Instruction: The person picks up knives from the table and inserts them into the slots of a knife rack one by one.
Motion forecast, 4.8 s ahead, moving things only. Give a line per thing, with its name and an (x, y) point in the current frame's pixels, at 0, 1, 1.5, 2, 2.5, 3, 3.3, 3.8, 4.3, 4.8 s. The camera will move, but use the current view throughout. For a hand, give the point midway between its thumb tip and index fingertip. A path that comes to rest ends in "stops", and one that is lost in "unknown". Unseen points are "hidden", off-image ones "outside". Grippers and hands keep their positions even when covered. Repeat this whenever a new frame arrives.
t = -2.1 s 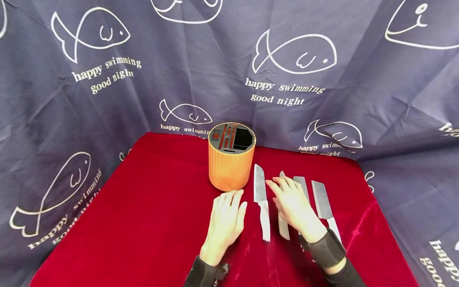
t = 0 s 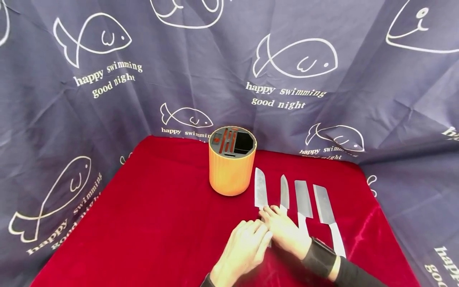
white-handled santoku knife: (262, 203) (262, 205) (262, 206) (262, 205) (263, 201) (263, 193) (265, 187) (269, 181) (272, 178) (275, 179)
left hand: (266, 237) (270, 247) (271, 249) (273, 250) (270, 253) (268, 253) (268, 250) (269, 237) (263, 220) (261, 208)
right hand: (263, 225) (262, 233) (264, 233) (263, 231) (265, 226) (265, 211) (268, 201) (270, 191) (272, 188) (274, 185)

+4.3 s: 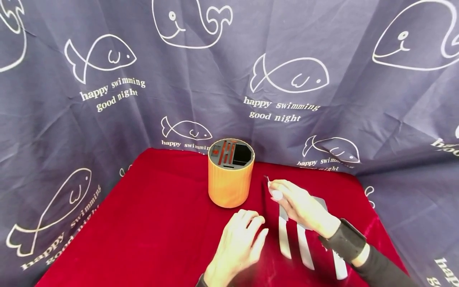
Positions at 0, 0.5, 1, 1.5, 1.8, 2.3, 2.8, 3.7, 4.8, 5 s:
white-handled santoku knife: (270, 185) (273, 185) (275, 185) (276, 186) (276, 188) (277, 191) (276, 195) (275, 197) (270, 200) (267, 201)
left hand: (262, 229) (260, 217) (261, 210) (264, 208) (265, 207) (270, 205) (273, 204) (277, 207) (271, 205) (270, 205)

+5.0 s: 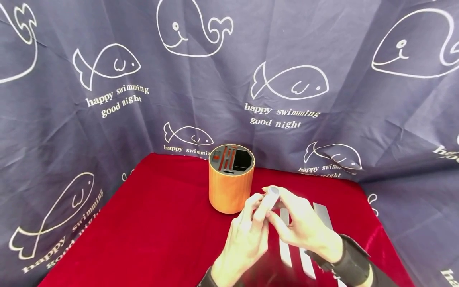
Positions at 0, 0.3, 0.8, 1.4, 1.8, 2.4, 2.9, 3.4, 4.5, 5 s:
white-handled santoku knife: (266, 205) (265, 205) (259, 204) (250, 202) (247, 198) (242, 196) (241, 193) (230, 188) (217, 168) (216, 161)
left hand: (269, 209) (267, 209) (263, 208) (254, 204) (250, 203) (246, 200) (244, 196) (230, 190) (213, 167) (211, 158)
right hand: (263, 205) (260, 205) (269, 187) (260, 165) (253, 163) (243, 164) stops

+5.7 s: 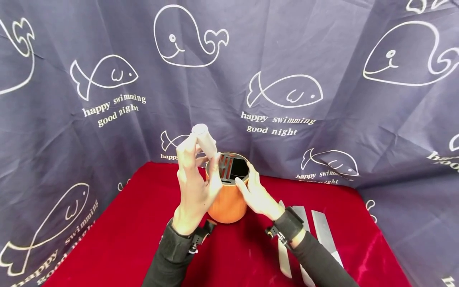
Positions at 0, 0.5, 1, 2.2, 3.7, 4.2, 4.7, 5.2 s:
white-handled santoku knife: (212, 151) (213, 148) (214, 147) (215, 150) (217, 164) (216, 166) (216, 166) (216, 163)
left hand: (204, 146) (205, 141) (208, 141) (211, 142) (213, 159) (212, 160) (211, 160) (214, 155)

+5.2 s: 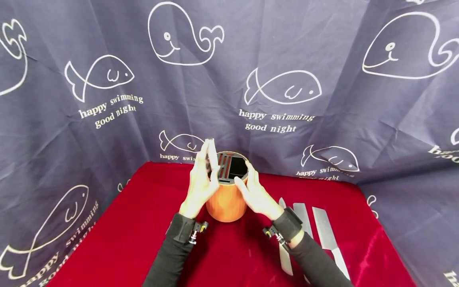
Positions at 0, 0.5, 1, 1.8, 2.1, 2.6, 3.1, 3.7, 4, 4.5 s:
white-handled santoku knife: (214, 162) (220, 152) (222, 148) (221, 150) (221, 152) stops
left hand: (211, 154) (219, 143) (223, 143) (220, 143) (218, 141) (212, 141) (206, 146) (217, 158) (233, 179) (250, 217)
right hand: (239, 171) (239, 171) (239, 170) (239, 170) (238, 170) (239, 170) (239, 169) (265, 155) (271, 169) (256, 217)

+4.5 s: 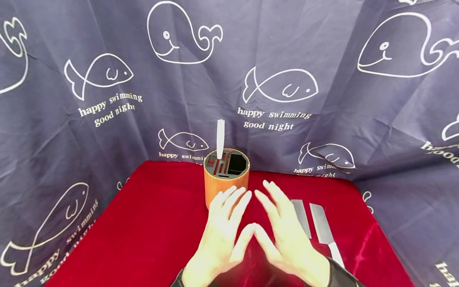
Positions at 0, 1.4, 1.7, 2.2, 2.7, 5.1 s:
small white-handled paring knife: (282, 231) (282, 231) (282, 231) (282, 231) (282, 231) (282, 214)
left hand: (249, 211) (250, 251) (251, 251) (256, 262) (264, 281) outside
right hand: (255, 211) (252, 248) (259, 242) (269, 236) (277, 243) (295, 223)

